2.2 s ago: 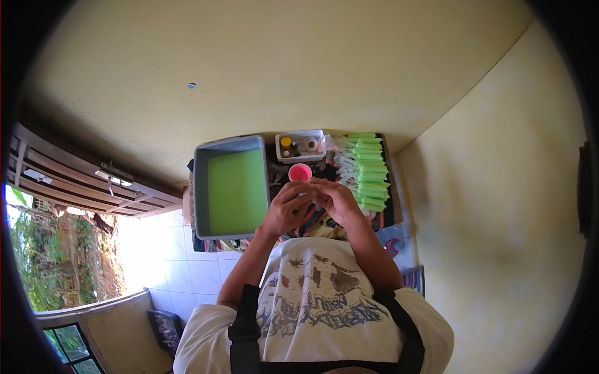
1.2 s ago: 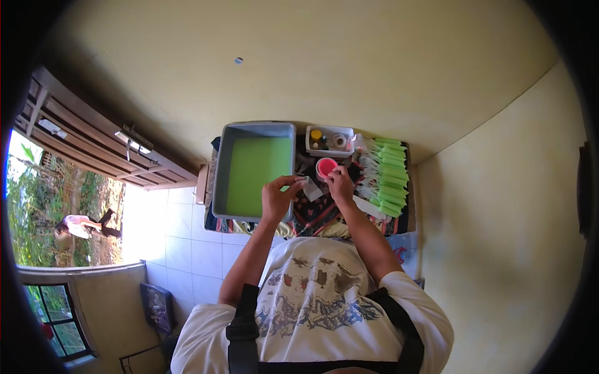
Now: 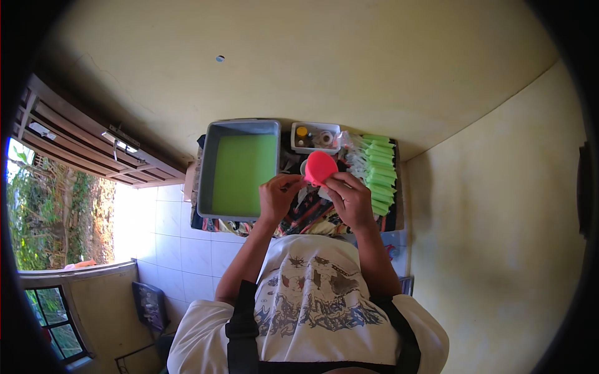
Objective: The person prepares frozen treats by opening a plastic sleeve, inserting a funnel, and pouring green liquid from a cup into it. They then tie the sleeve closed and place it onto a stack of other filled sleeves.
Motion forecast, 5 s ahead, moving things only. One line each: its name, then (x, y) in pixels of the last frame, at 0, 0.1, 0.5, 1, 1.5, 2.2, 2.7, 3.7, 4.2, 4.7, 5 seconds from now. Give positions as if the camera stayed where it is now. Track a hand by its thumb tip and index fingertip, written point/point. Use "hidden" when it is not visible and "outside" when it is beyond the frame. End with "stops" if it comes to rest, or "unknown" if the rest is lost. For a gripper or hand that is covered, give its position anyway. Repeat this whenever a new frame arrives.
pink plastic funnel: (320, 167) (318, 168) (313, 165) (315, 169) (263, 174) (195, 167) (194, 170) (320, 142) (315, 142) (308, 142) (291, 144)
translucent plastic cup: (305, 167) (305, 167) (305, 167) (305, 167) (309, 171) (260, 160) (244, 173) (335, 129) (326, 119) (324, 108) (311, 122)
clear plastic ice pop sleeve: (301, 194) (300, 202) (299, 187) (291, 186) (285, 185) hidden hidden hidden (316, 163) (307, 166) (296, 169)
left hand: (304, 184)/(300, 178) (304, 183)/(301, 175) (307, 184)/(289, 162) (309, 188)/(306, 170) (269, 190)/(253, 175) (207, 181)/(188, 167) (206, 183)/(186, 168) (316, 156)/(312, 127) (312, 154)/(305, 122) (305, 155)/(295, 123) (291, 158)/(279, 128)
right hand: (325, 189)/(325, 179) (323, 187)/(323, 178) (315, 185)/(316, 180) (317, 189)/(316, 183) (308, 181)/(321, 154) (253, 163)/(246, 155) (243, 184)/(241, 158) (353, 140)/(341, 108) (343, 133)/(324, 106) (327, 130)/(310, 115) (322, 138)/(323, 101)

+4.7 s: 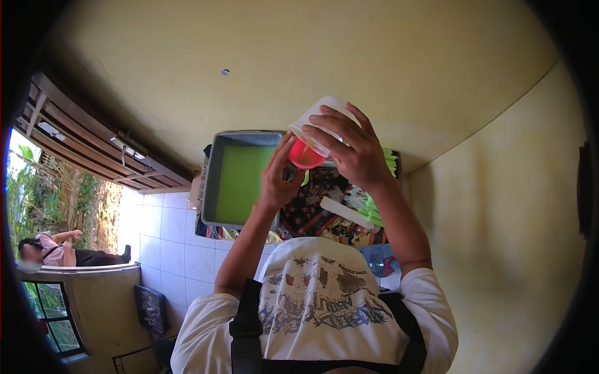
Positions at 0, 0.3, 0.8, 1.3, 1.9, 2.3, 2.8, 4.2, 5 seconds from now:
pink plastic funnel: (306, 154) (291, 157) (230, 165) (208, 170) (235, 159) (283, 152) (300, 155) (325, 159) (316, 178)
translucent plastic cup: (321, 122) (309, 135) (260, 170) (253, 196) (270, 143) (298, 131) (314, 131) (314, 180) (314, 180)
clear plastic ice pop sleeve: (306, 178) (296, 181) (236, 188) (216, 190) (235, 181) (284, 175) (290, 176) (307, 189) (301, 189)
left hand: (304, 167)/(294, 136) (291, 170)/(279, 141) (232, 178)/(215, 155) (212, 182)/(195, 162) (237, 172)/(220, 147) (280, 165)/(265, 133) (297, 168)/(283, 135) (299, 183)/(272, 156) (298, 179)/(295, 160)
right hand: (323, 144)/(306, 129) (319, 151)/(320, 116) (264, 179)/(259, 157) (256, 197)/(246, 187) (275, 159)/(278, 127) (313, 145)/(299, 119) (327, 147)/(321, 118) (313, 169)/(343, 140) (304, 182)/(305, 179)

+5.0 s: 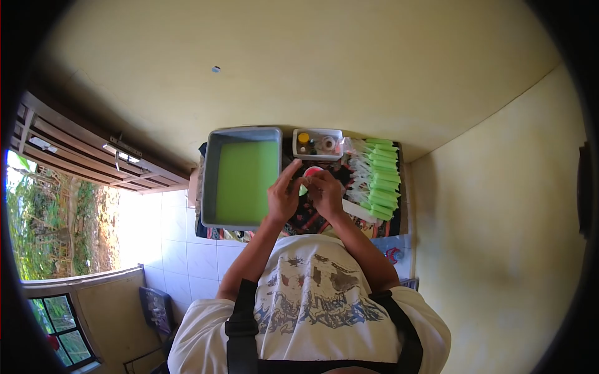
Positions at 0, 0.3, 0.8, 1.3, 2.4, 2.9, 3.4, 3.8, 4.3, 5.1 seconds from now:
clear plastic ice pop sleeve: (303, 190) (315, 184) (343, 186) (332, 198) (363, 198) (351, 189) (344, 192) (338, 187) (333, 195) (333, 195)
left hand: (299, 180)/(295, 160) (314, 189)/(316, 174) (326, 186)/(329, 181) (329, 197)/(336, 202) (361, 188)/(360, 184) (349, 185)/(349, 179) (337, 182)/(336, 174) (333, 178)/(335, 185) (328, 183)/(330, 187) (328, 194)/(330, 186)
right hand: (306, 182)/(306, 179) (314, 180)/(313, 179) (340, 186)/(334, 187) (332, 198)/(329, 194) (357, 182)/(354, 178) (348, 187)/(348, 180) (339, 184)/(339, 179) (338, 185)/(341, 176) (335, 185)/(338, 182) (333, 191)/(334, 188)

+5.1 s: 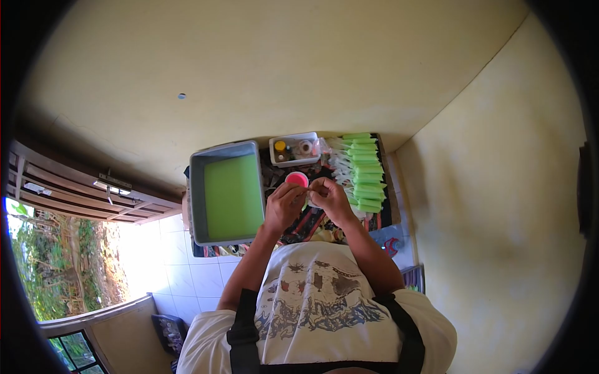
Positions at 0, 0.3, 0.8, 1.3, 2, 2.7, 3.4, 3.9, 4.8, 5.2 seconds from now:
clear plastic ice pop sleeve: (310, 197) (315, 199) (326, 201) (360, 183) hidden hidden hidden hidden hidden hidden
clear plastic ice pop sleeve: hidden hidden hidden hidden (321, 202) (317, 203) (319, 202) (317, 201) (301, 196) (278, 205)
left hand: (304, 197)/(305, 189) (307, 200)/(308, 194) (316, 198)/(316, 196) (333, 186)/(330, 180) (304, 198)/(305, 191) (286, 212)/(290, 207) (299, 210)/(301, 205) (298, 208)/(301, 203) (302, 201)/(298, 193) (279, 203)/(275, 202)
right hand: (309, 193)/(310, 190) (314, 192)/(312, 188) (323, 199)/(324, 179) (361, 192)/(362, 180) (326, 206)/(326, 199) (319, 205)/(320, 202) (315, 208)/(325, 196) (317, 207)/(321, 196) (301, 195)/(303, 163) (295, 198)/(295, 188)

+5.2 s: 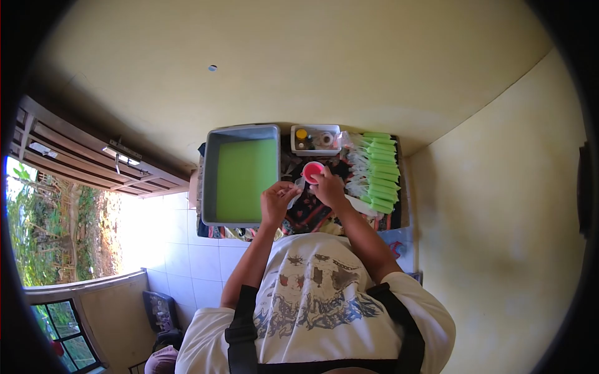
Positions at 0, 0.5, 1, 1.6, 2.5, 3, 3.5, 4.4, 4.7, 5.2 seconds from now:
pink plastic funnel: (314, 172) (319, 165) (320, 155) (310, 152) (288, 160) (257, 174) (217, 180) (196, 187) (212, 179) (288, 153)
translucent plastic cup: (314, 174) (314, 174) (314, 174) (314, 174) (314, 174) (314, 173) (294, 163) (244, 183) (260, 165) (317, 138)
clear plastic ice pop sleeve: (297, 192) (293, 185) (296, 183) (296, 182) (280, 186) (256, 195) (217, 202) (195, 207) (209, 201) (274, 172)
left hand: (298, 189)/(294, 188) (295, 185)/(290, 184) (301, 181)/(295, 179) (297, 184)/(290, 179) (293, 176)/(264, 160) (267, 186)/(248, 170) (225, 190)/(206, 178) (203, 196)/(183, 185) (218, 190)/(200, 176) (285, 169)/(277, 145)
right hand: (311, 188)/(313, 177) (320, 175)/(323, 169) (326, 173)/(326, 164) (316, 171)/(316, 162) (290, 179)/(287, 171) (313, 179)/(323, 154) (283, 172)/(299, 143) (242, 195)/(231, 166) (252, 180)/(259, 140) (317, 157)/(322, 106)

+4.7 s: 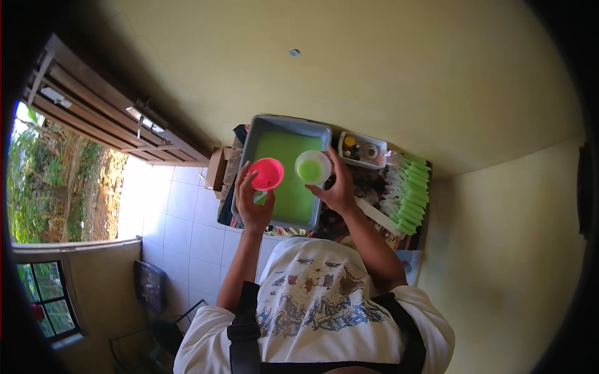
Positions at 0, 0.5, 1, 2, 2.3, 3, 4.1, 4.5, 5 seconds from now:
pink plastic funnel: (266, 174) (364, 170) (391, 169) (338, 161) (282, 166) (255, 162) (355, 177) (357, 173) (346, 169)
translucent plastic cup: (313, 167) (402, 165) (425, 166) (386, 142) (310, 159) (287, 175) (386, 162) (398, 163) (350, 182)
clear plastic ice pop sleeve: (260, 198) (347, 187) (376, 188) (344, 188) hidden hidden (343, 196) (344, 196) (334, 191)
left hand: (271, 187)/(257, 169) (354, 185)/(360, 162) (383, 181)/(391, 159) (336, 176)/(330, 152) (286, 180)/(272, 160) (261, 176)/(244, 156) (349, 189)/(351, 167) (351, 187)/(350, 162) (343, 186)/(327, 152)
right hand: (310, 185)/(329, 146) (396, 185)/(424, 143) (423, 180)/(433, 149) (380, 161)/(406, 121) (308, 173)/(316, 143) (290, 187)/(291, 161) (389, 182)/(382, 165) (388, 180)/(418, 148) (345, 196)/(358, 171)

